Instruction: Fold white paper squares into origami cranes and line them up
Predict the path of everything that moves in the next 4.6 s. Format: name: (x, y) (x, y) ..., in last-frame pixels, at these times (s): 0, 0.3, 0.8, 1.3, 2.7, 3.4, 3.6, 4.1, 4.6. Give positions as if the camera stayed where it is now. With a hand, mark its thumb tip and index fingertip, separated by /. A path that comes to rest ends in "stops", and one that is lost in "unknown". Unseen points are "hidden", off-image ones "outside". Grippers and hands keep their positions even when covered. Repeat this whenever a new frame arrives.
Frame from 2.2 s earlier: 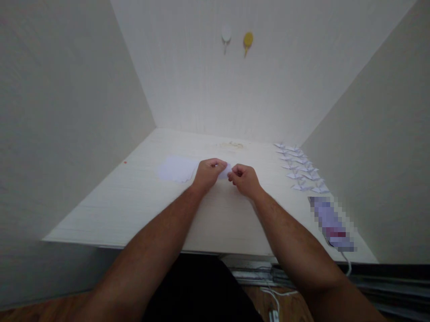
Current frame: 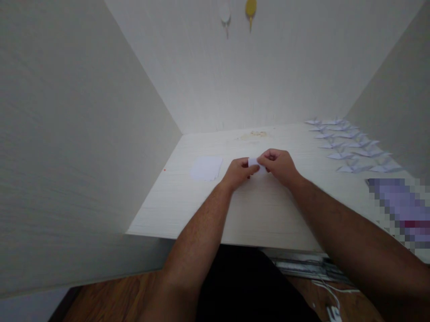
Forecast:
partly folded white paper: (255, 165) (246, 155) (249, 159) (250, 158) (250, 157) (250, 157) (251, 158) (255, 161) (254, 162)
left hand: (260, 167)/(256, 169) (251, 158)/(246, 159) (255, 161)/(250, 160) (256, 162)/(252, 161) (256, 162)/(252, 160) (257, 162)/(252, 160) (257, 162)/(254, 161) (254, 158)/(251, 161) (252, 157)/(251, 161)

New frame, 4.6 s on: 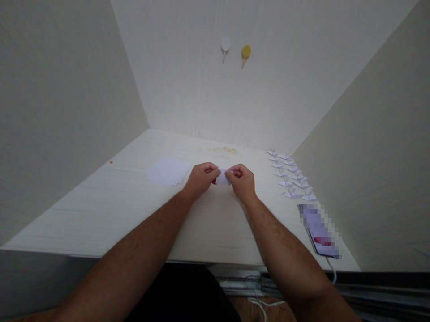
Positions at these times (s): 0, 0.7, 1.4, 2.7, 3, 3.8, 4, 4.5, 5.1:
left hand: (221, 171)/(219, 175) (217, 171)/(216, 175) (217, 170)/(215, 173) (222, 172)/(218, 171) (222, 172)/(220, 164) (221, 173)/(220, 166) (221, 173)/(220, 166) (221, 172)/(220, 164) (226, 174)/(220, 173)

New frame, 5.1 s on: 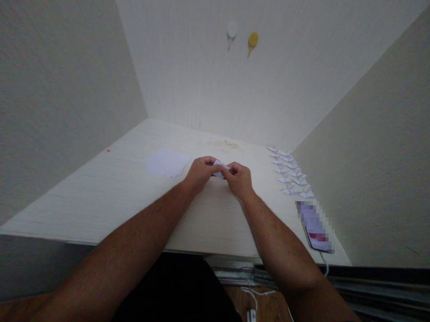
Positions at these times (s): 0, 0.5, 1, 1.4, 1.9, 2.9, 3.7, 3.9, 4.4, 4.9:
left hand: (225, 167)/(220, 166) (221, 161)/(218, 163) (221, 164)/(218, 166) (217, 161)/(215, 164) (224, 170)/(219, 169) (219, 164)/(216, 166) (223, 169)/(221, 170) (224, 170)/(221, 168) (222, 174)/(220, 175) (222, 175)/(219, 177)
right hand: (221, 167)/(224, 174) (222, 169)/(224, 173) (222, 170)/(221, 172) (222, 172)/(224, 175) (225, 171)/(227, 174) (223, 171)/(227, 165) (224, 172)/(228, 172) stops

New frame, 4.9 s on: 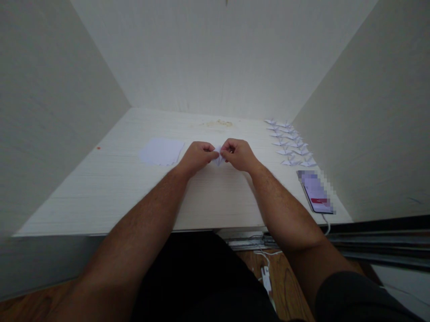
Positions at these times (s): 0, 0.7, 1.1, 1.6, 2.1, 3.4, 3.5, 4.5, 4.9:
partly folded white paper: (218, 156) (218, 155) (217, 149) (217, 150) (217, 150) (212, 144) (210, 141) stops
left hand: (218, 155)/(215, 158) (219, 155)/(215, 157) (214, 148)/(212, 150) (216, 149)/(212, 151) (216, 148)/(213, 151) (213, 142)/(211, 147) (211, 141)/(209, 145) stops
right hand: (222, 153)/(223, 154) (220, 151)/(222, 151) (216, 151)/(219, 154) (218, 154)/(218, 155) (218, 152)/(220, 154) (215, 150)/(219, 155) (213, 152)/(217, 153) (217, 147)/(216, 156) (216, 146)/(217, 150)

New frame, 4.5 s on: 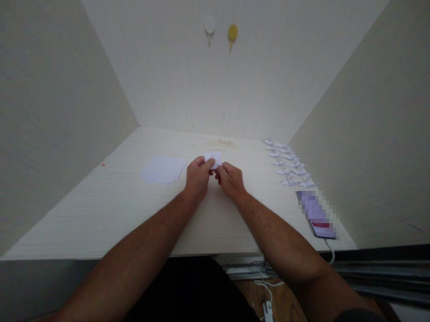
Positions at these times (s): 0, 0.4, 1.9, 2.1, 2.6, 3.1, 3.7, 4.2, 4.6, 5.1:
partly folded white paper: (214, 161) (212, 161) (216, 165) (216, 166) (215, 167) (220, 166) (220, 169) (215, 164) (211, 161) (214, 164)
left hand: (215, 160)/(212, 164) (214, 160)/(211, 164) (219, 164)/(216, 168) (219, 165)/(216, 168) (215, 158)/(214, 168) (219, 165)/(217, 168) (220, 170)/(218, 172) (214, 164)/(213, 169) (210, 161)/(208, 166) (205, 152)/(214, 163)
right hand: (218, 167)/(216, 175) (217, 167)/(217, 170) (218, 167)/(221, 174) (217, 168)/(221, 175) (215, 170)/(219, 178) (221, 166)/(225, 174) (223, 164)/(224, 169) (217, 165)/(220, 173) (213, 169)/(216, 171) (218, 166)/(219, 170)

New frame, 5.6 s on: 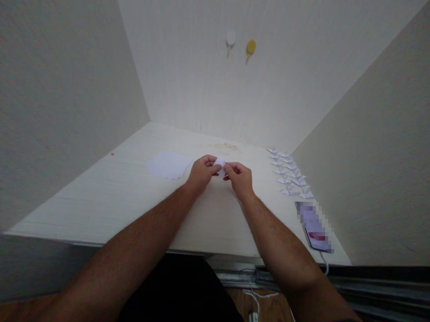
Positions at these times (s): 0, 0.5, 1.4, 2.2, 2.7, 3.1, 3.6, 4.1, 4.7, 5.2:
right hand: (225, 166)/(224, 166) (228, 167)/(224, 166) (228, 170)/(223, 172) (227, 166)/(225, 167) (227, 168)/(226, 169) (225, 169)/(226, 172) stops

